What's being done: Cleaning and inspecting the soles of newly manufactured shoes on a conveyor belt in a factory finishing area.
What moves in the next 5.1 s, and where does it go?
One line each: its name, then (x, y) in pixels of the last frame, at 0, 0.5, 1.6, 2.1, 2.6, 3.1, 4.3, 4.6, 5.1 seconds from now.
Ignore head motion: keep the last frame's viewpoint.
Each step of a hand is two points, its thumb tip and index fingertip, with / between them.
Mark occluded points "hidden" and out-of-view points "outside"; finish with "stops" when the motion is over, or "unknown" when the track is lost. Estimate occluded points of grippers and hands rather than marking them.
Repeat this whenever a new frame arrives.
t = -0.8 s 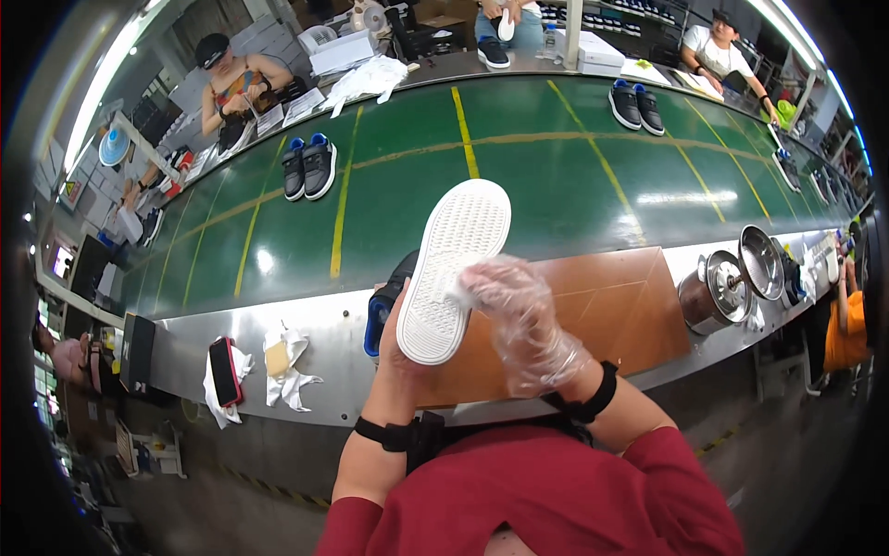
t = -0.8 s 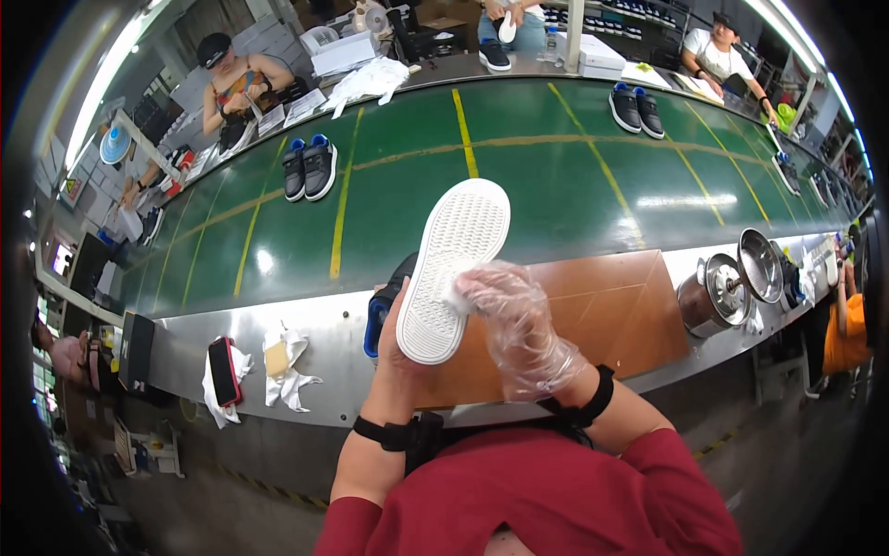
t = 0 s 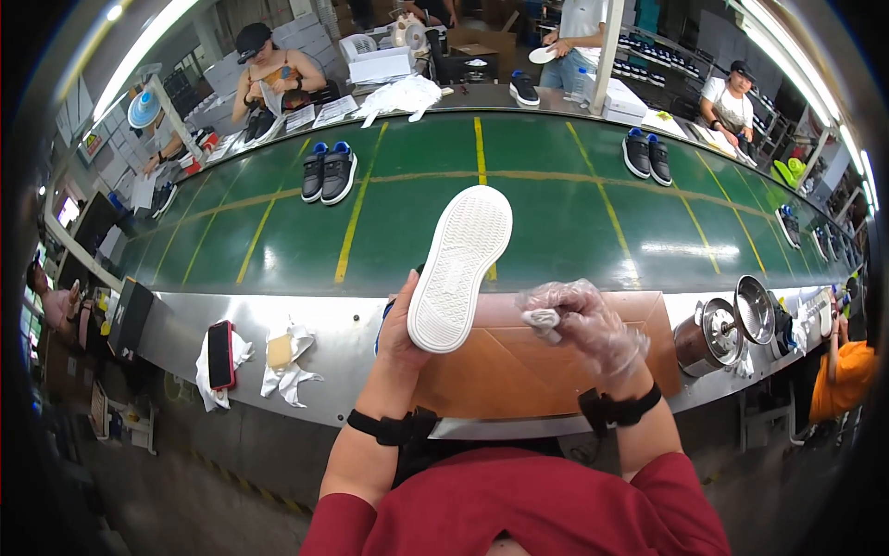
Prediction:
black sneaker with white sole: (458, 268) (491, 274) (472, 314) (513, 308) (537, 353) stops
black sneaker with white sole: (386, 314) (386, 314) (386, 314) (386, 314) (406, 308) (407, 304) (447, 338) (437, 334) (438, 277)
small white wiping cloth: (542, 321) (447, 329) (482, 235) (653, 255) (732, 313) (739, 267) (492, 245) (495, 243) (451, 330)
left hand: (412, 273)/(444, 266) (440, 276)/(472, 277) (415, 314)/(446, 303) (460, 333)/(464, 322) (450, 356)/(445, 344) (413, 327)/(405, 315) (409, 335)/(432, 337) (400, 330)/(428, 329) (400, 288)/(432, 276)
right hand: (539, 316)/(529, 307) (470, 349)/(451, 331) (496, 283)/(478, 263) (653, 258)/(653, 250) (745, 321)/(738, 312) (744, 276)/(743, 268) (499, 270)/(484, 259) (513, 243)/(502, 229) (470, 350)/(451, 335)

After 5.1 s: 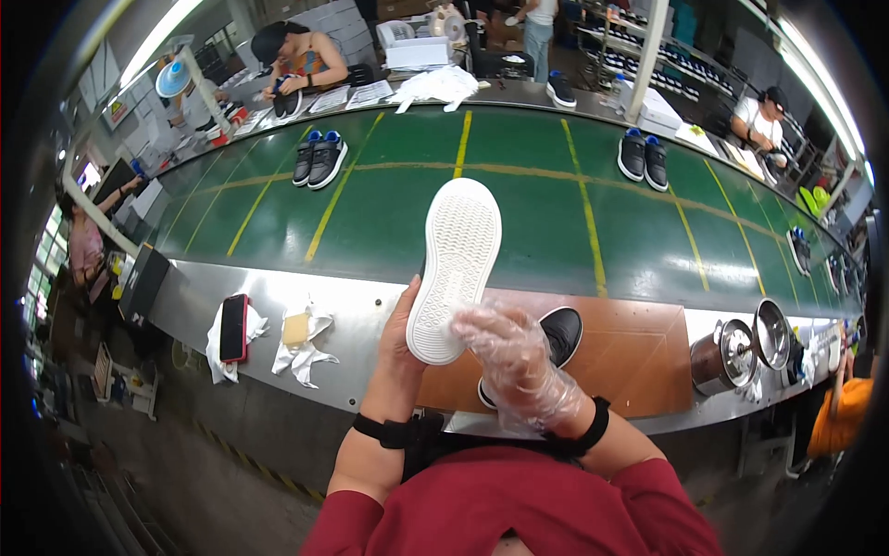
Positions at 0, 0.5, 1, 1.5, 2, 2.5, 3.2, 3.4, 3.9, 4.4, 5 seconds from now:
black sneaker with white sole: (553, 341) (553, 341) (553, 341) (553, 341) (553, 341) (553, 341) (553, 341) (553, 341) (566, 362) (558, 348) (411, 184)
black sneaker with white sole: (453, 270) (467, 262) (450, 278) (440, 278) (455, 283) (451, 313) (438, 287) (475, 299) (511, 327) (507, 315) (382, 152)
small white wiping cloth: (460, 325) (430, 281) (480, 376) (480, 361) (457, 336) (421, 290) (536, 332) (593, 323) (719, 301) (774, 305) (643, 304)
left hand: (413, 278)/(446, 269) (422, 281)/(446, 278) (411, 280)/(440, 277) (404, 285)/(435, 279) (412, 288)/(444, 282) (405, 314)/(434, 306) (399, 298)/(423, 288) (456, 325)/(447, 309) (499, 427)/(496, 389) (523, 395)/(505, 364) (370, 139)/(388, 145)
right hand: (477, 348)/(460, 331) (454, 306)/(433, 292) (500, 397)/(475, 378) (510, 398)/(482, 381) (486, 362)/(453, 352) (457, 327)/(422, 307) (555, 335)/(541, 331) (604, 336)/(598, 314) (725, 320)/(729, 298) (768, 327)/(768, 309) (641, 323)/(636, 312)

